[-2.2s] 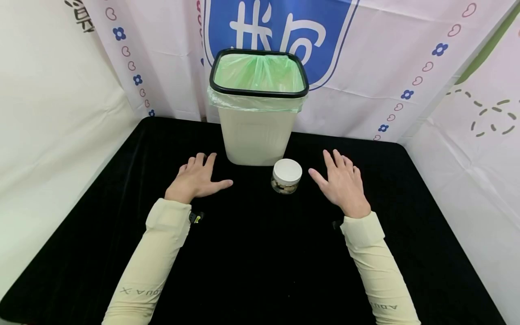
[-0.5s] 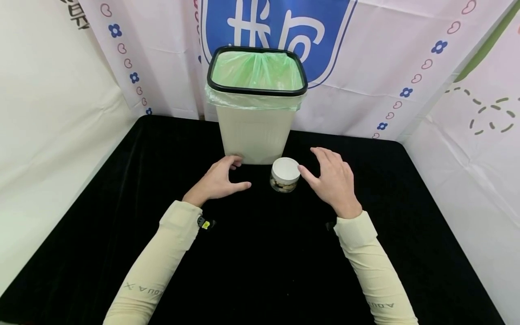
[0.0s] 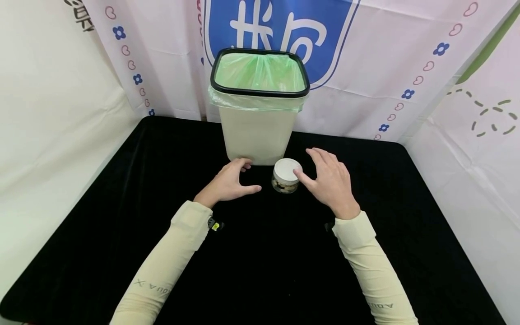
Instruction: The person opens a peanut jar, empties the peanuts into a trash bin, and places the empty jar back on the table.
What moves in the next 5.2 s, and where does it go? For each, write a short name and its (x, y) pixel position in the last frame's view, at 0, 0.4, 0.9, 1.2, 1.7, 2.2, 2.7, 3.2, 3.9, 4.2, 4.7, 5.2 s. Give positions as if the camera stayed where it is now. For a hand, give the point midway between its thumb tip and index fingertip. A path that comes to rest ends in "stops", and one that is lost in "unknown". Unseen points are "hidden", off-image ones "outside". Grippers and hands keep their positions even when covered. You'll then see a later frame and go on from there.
clear peanut jar: (285, 183) (285, 183) (283, 183) (281, 182) (281, 180) (283, 180) (281, 180) (276, 177) (271, 176) (269, 174) (266, 171) (260, 171)
white round jar lid: (288, 170) (288, 170) (288, 170) (287, 170) (286, 170) (287, 170) (284, 169) (278, 167) (273, 165) (271, 163) (268, 161) (262, 159)
left hand: (249, 174) (261, 175) (274, 178) (277, 176) (281, 175) (282, 176) (280, 175) (277, 171) (275, 171) (274, 169) (273, 167) (267, 167)
right hand: (294, 160) (287, 160) (278, 162) (274, 163) (272, 164) (271, 167) (268, 166) (264, 163) (260, 164) (257, 162) (253, 158) (246, 158)

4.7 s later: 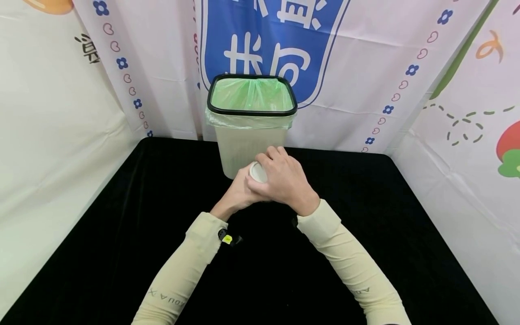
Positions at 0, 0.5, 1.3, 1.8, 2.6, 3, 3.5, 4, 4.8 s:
right hand: (247, 170) (241, 171) (236, 170) (234, 172) (234, 166) (242, 166) (240, 168) (237, 168) (234, 173)

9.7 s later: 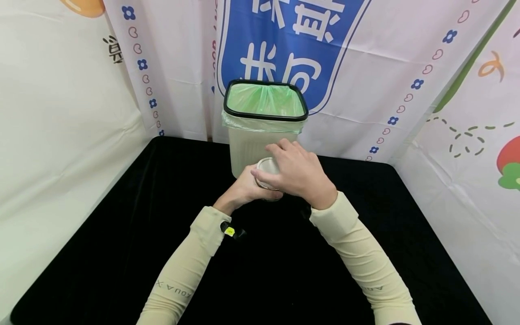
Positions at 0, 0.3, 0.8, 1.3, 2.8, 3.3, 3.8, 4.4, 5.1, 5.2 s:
white round jar lid: (269, 170) (269, 170) (270, 170) (271, 172) (270, 170) (272, 169) (274, 167) (282, 161) (296, 158) (298, 158)
right hand: (254, 163) (256, 168) (253, 171) (253, 174) (252, 171) (253, 175) (256, 172) (264, 163) (280, 158) (283, 158)

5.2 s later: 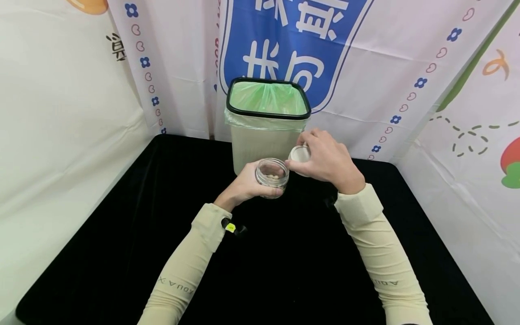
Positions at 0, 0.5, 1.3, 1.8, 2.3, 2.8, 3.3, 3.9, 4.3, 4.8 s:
clear peanut jar: (271, 178) (271, 176) (270, 174) (270, 176) (272, 177) (271, 175) (266, 173) (250, 167) (237, 164) (221, 157)
white round jar lid: (301, 156) (306, 165) (298, 186) (296, 192) (297, 196) (297, 198) stops
left hand: (275, 180) (274, 179) (274, 177) (274, 177) (275, 178) (275, 177) (270, 175) (254, 169) (241, 164) (225, 157)
right hand: (286, 156) (292, 164) (284, 185) (282, 193) (281, 197) (281, 199) (282, 200) (281, 195) (289, 177) (298, 159)

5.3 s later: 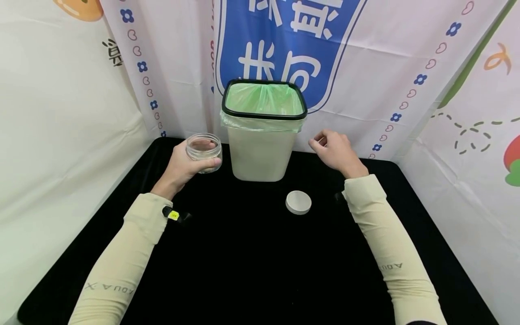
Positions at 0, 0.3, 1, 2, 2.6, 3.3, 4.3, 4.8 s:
clear peanut jar: (204, 153) (199, 147) (192, 133) (194, 107) (194, 95) (199, 88) (205, 78) (206, 73)
left hand: (209, 151) (204, 145) (198, 132) (198, 108) (199, 95) (203, 89) (206, 79) (206, 75)
right hand: (305, 141) (305, 131) (301, 113) (302, 110) (299, 111) stops

